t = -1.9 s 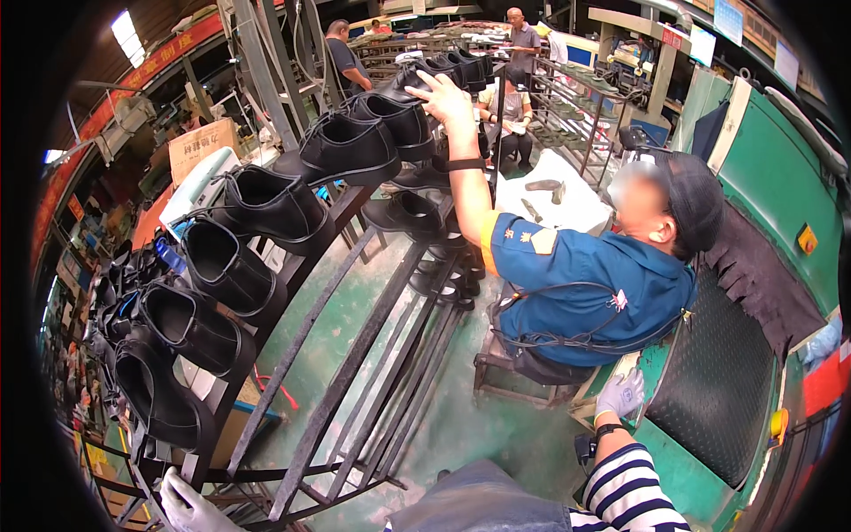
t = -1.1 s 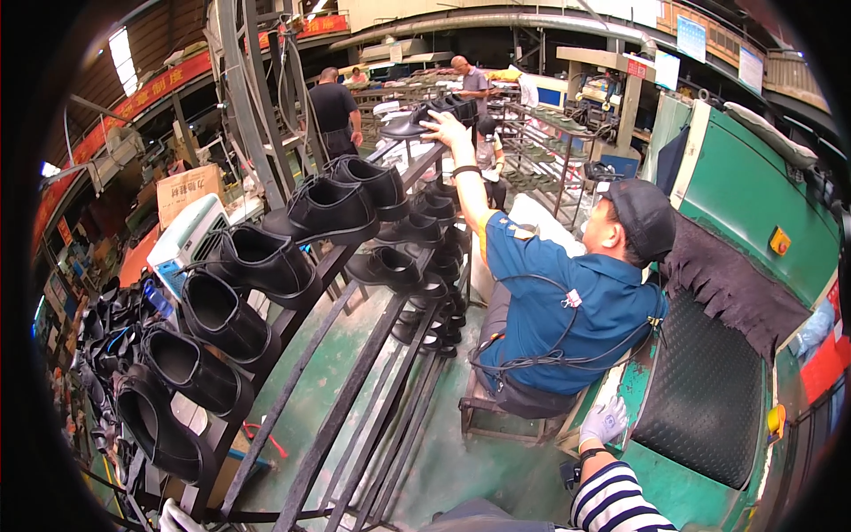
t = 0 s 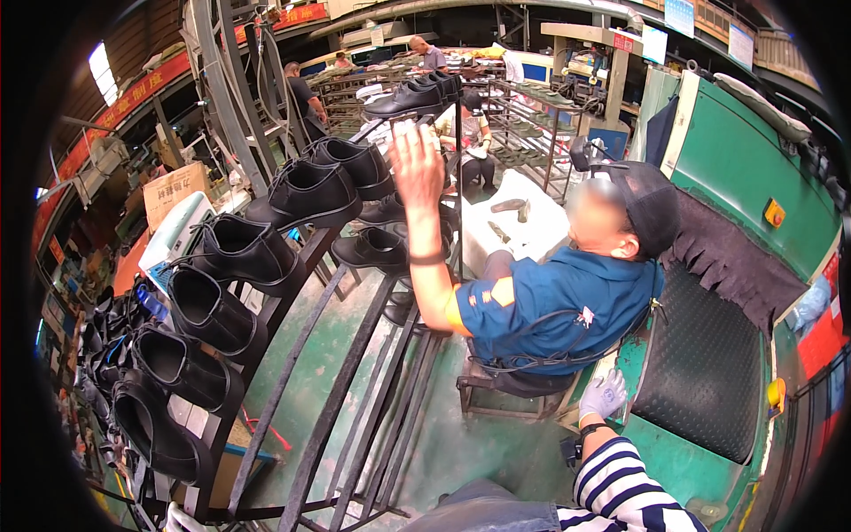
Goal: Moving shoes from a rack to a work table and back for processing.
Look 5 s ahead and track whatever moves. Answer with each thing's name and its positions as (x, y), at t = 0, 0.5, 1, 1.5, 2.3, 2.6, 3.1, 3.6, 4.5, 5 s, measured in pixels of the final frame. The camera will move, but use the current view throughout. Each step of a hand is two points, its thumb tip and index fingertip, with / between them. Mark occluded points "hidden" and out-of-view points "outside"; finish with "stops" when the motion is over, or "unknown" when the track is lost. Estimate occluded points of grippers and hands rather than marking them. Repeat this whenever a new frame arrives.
black leather lace-up shoe: (371, 249) (371, 249) (371, 249) (371, 249) (371, 249) (371, 249) (371, 249) (371, 249) (368, 277) (365, 280)
left hand: (167, 506)/(172, 502) (169, 507)/(172, 503) (169, 508)/(173, 503) (169, 507)/(174, 503) (171, 519)/(165, 511) (169, 513)/(173, 508) outside/(196, 520) (381, 252)/(354, 268) (348, 286)/(377, 270) (355, 305)/(358, 297)

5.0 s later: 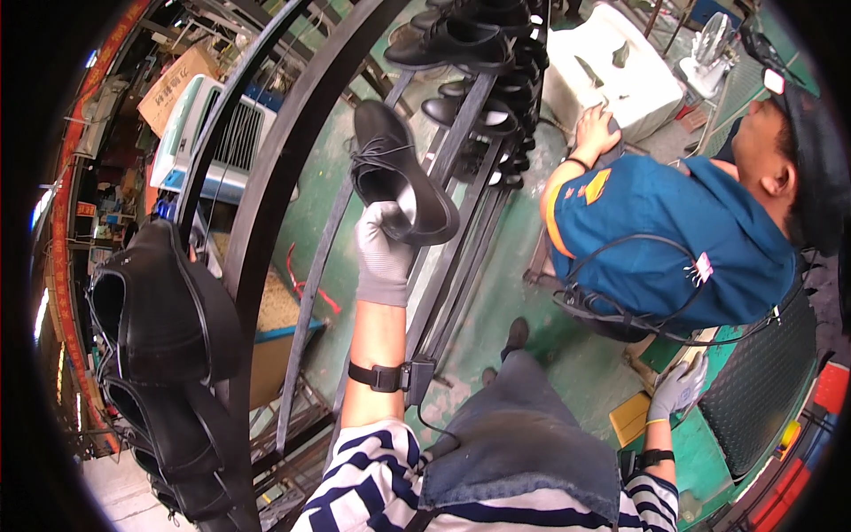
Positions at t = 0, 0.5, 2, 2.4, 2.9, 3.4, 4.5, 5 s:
black leather lace-up shoe: (399, 173) (423, 91) (432, 77) stops
left hand: (388, 209)/(392, 195) (436, 76)/(407, 116) outside outside (405, 515)/(416, 496) (363, 401)/(341, 381) (347, 370)/(336, 361) (349, 371)/(340, 364)
right hand: (689, 364)/(703, 354) (684, 364)/(699, 354) (683, 344)/(702, 336) (684, 345)/(703, 337) (677, 346)/(698, 340) stops

